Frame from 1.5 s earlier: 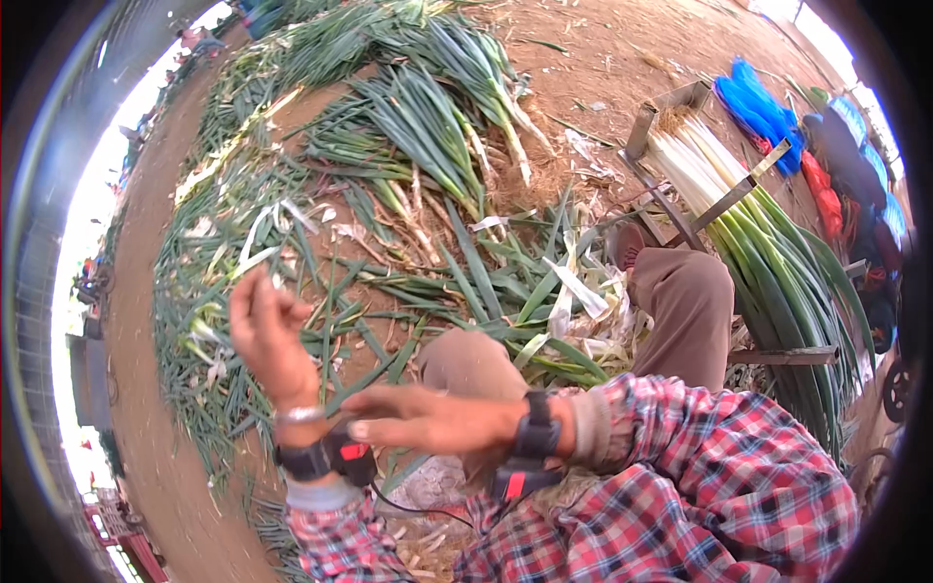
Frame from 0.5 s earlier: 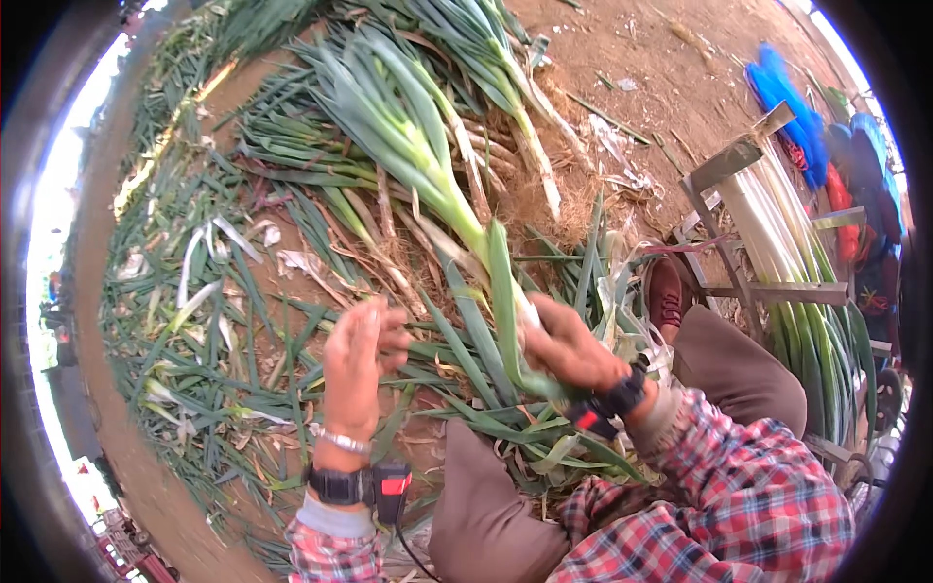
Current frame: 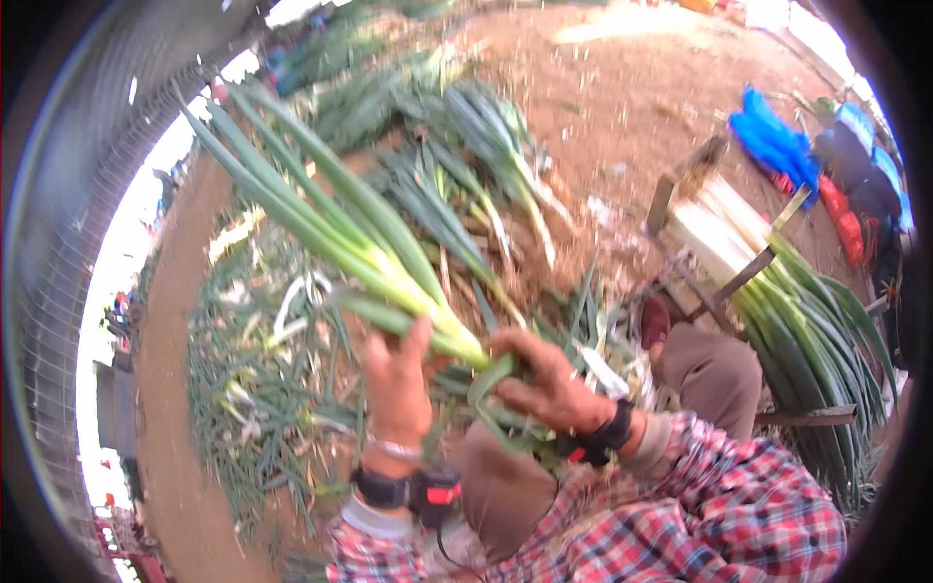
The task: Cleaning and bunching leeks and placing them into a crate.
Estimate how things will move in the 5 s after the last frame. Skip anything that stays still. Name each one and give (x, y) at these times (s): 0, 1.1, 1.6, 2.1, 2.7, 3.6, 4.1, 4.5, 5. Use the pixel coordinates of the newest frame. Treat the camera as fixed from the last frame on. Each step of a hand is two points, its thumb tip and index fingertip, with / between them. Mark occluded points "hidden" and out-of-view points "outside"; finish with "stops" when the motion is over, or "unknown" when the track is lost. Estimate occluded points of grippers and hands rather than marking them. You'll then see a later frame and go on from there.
leek with fanned green leaves: (415, 303) (466, 430) (472, 425) (497, 416) (264, 487) (349, 518) (385, 539) (376, 533) (404, 531)
left hand: (416, 322)/(410, 307) (502, 449)/(482, 412) (503, 446)/(484, 443) (452, 514)/(457, 492) (250, 464)/(279, 416) (304, 485)/(353, 451) (333, 505)/(391, 459) (347, 492)/(396, 442) (362, 503)/(424, 466)
right hand: (497, 396)/(487, 353) (536, 488)/(559, 467) (534, 487)/(550, 471) (550, 470)/(566, 454) (619, 415)/(611, 398) (508, 489)/(489, 456) (472, 502)/(476, 486) (469, 515)/(462, 501) (494, 470)/(499, 463)

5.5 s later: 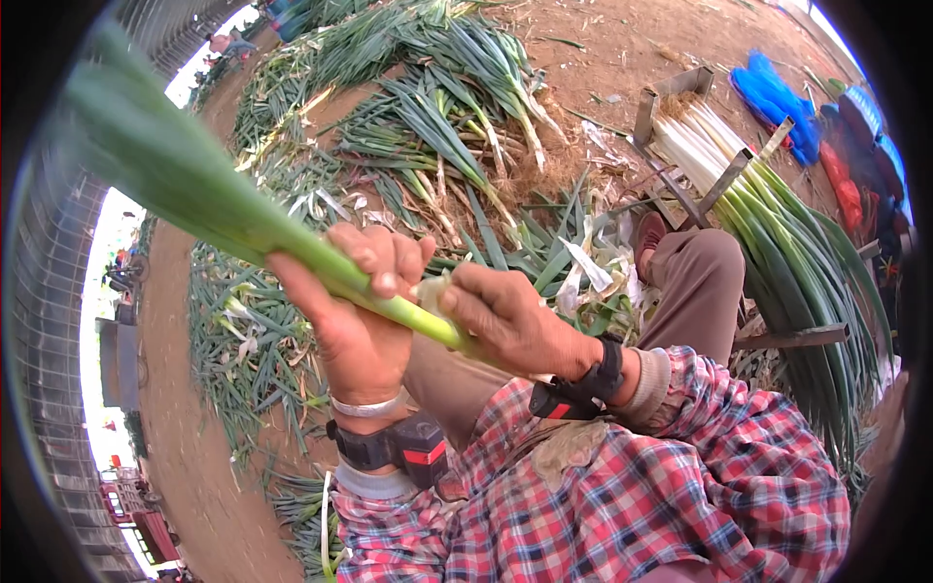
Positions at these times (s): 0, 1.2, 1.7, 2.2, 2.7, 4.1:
leek with fanned green leaves: (328, 265) (260, 297) (260, 293) (255, 352) (224, 396) outside
left hand: (267, 255)/(357, 258) (197, 277)/(246, 229) (228, 268)/(255, 239) (196, 326)/(215, 301) (153, 384)/(159, 358) outside
right hand: (446, 298)/(463, 311) (464, 329)/(453, 296) (452, 387)/(452, 367) (557, 361)/(557, 351) (528, 353)/(494, 320) (441, 439)/(423, 438)

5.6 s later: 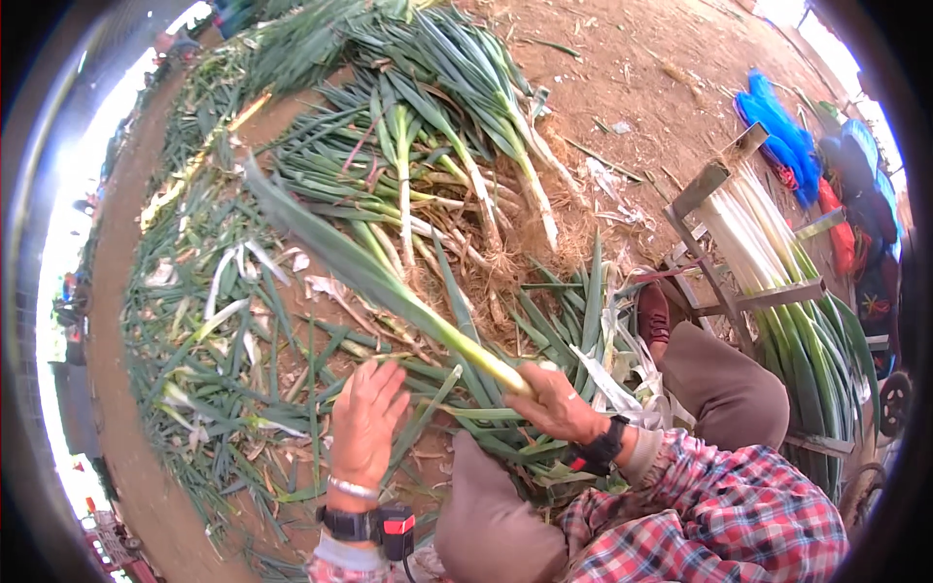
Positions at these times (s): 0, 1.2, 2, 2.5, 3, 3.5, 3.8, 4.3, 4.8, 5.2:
leek with thick stalk and bushy roots: (430, 321) outside outside outside outside outside outside outside outside outside
left hand: (357, 374)/(375, 363) outside outside outside outside outside outside outside outside outside
right hand: (510, 396)/(523, 384) outside outside outside outside outside (627, 515)/(621, 505) outside outside outside

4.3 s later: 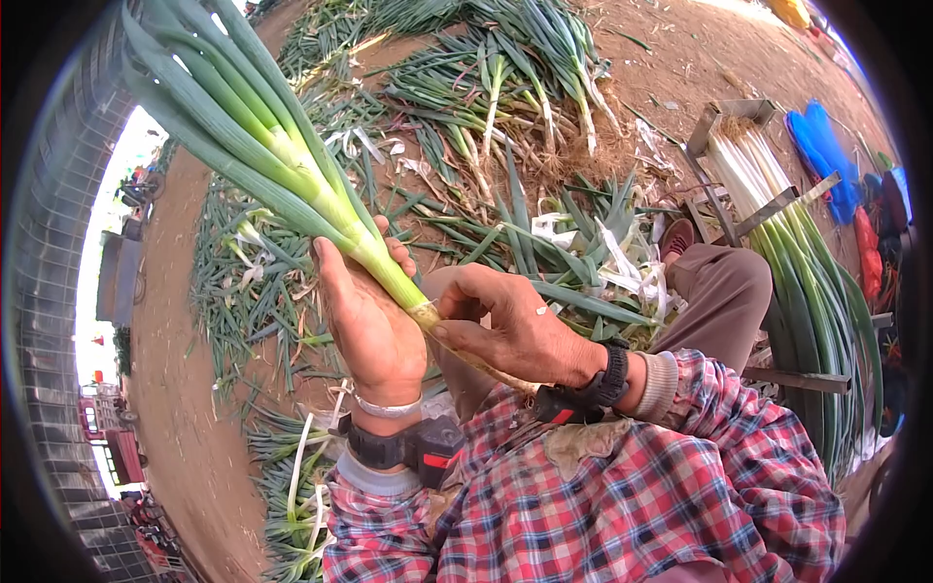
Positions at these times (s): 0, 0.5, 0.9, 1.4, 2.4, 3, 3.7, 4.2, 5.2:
leek with thick stalk and bushy roots: (364, 248) (378, 244) (400, 238) (307, 279) (259, 289) (289, 298) (289, 300) (229, 281) (641, 36)
left hand: (311, 243)/(348, 210) (358, 237)/(362, 211) (376, 231)/(379, 203) (227, 250)/(260, 225) (180, 288)/(206, 279) (210, 274)/(241, 267) (219, 294)/(240, 266) (185, 268)/(201, 230) (562, 63)/(556, 9)
right hand: (445, 336)/(454, 318) (467, 340)/(464, 306) (518, 349)/(524, 337) (616, 349)/(616, 341) (634, 381)/(636, 363) (518, 384)/(538, 370) (528, 343)/(504, 314) (656, 296)/(644, 268) (693, 71)/(693, 41)

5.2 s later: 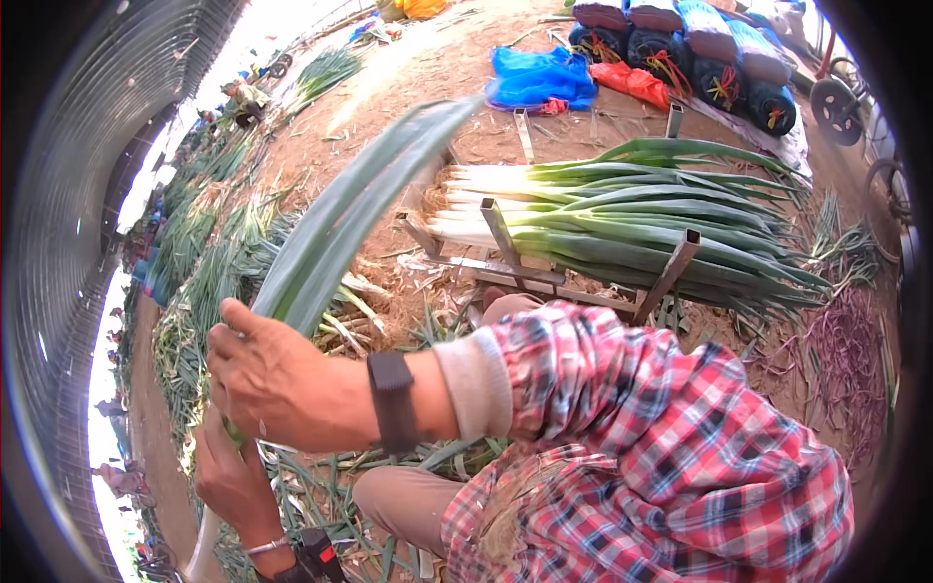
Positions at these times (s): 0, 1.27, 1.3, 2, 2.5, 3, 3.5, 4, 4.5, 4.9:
leek with thick stalk and bushy roots: (241, 386) (565, 191) (567, 193) hidden hidden hidden hidden hidden hidden hidden
leek with a bent leaf: (323, 332) (323, 332) (323, 332) (323, 332) (328, 312) (263, 434) (279, 513) (300, 503) (294, 505) (274, 546)
left hand: (246, 426)/(216, 408) (349, 444)/(330, 420) (350, 441)/(332, 418) (362, 473)/(353, 462) (371, 491)/(365, 484) (279, 462)/(284, 455) (241, 519)/(236, 504) (279, 512)/(274, 499) (278, 513)/(281, 496) (259, 544)/(263, 537)
right hand: (254, 403)/(242, 378) (564, 206)/(551, 194) (573, 204)/(560, 190) (353, 287)/(358, 286) (353, 348)/(367, 344) (381, 442)/(382, 458) (439, 510)/(433, 517) (307, 518)/(298, 508) (316, 518)/(312, 511) (481, 466)/(476, 460)

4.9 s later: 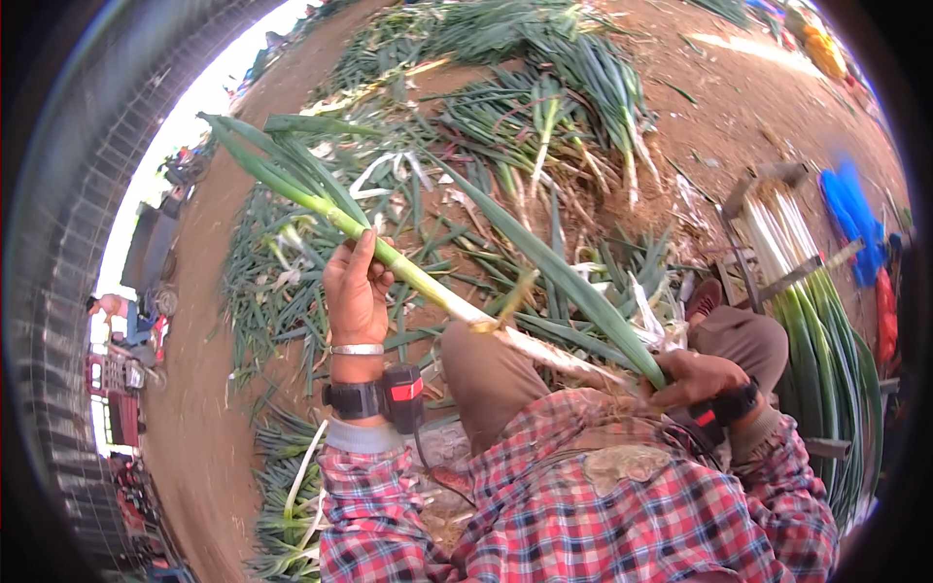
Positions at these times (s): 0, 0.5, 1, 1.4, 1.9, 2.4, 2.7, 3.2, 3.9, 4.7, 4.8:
leek with a bent leaf: (382, 251) (412, 236) (437, 206) (344, 254) (300, 286) (288, 274) (293, 285) (286, 300) (268, 333) (267, 313) (261, 316)
left hand: (370, 234)/(379, 230) (439, 230)/(428, 231) (434, 165)/(446, 175) (266, 202)/(299, 192) (211, 248)/(237, 247) (199, 224)/(240, 206) (209, 235)/(252, 218) (204, 255)/(248, 236) (176, 307)/(208, 289) (194, 324)/(224, 295) (197, 322)/(227, 294)
right hand: (651, 400)/(647, 389) (461, 287)/(467, 273) (512, 292)/(519, 286) (608, 351)/(614, 344) (643, 413)/(657, 405) (501, 364)/(497, 324) (474, 355)/(469, 335) (463, 362)/(467, 345) (519, 298)/(512, 303) (458, 352)/(449, 341) (459, 351)/(451, 343)

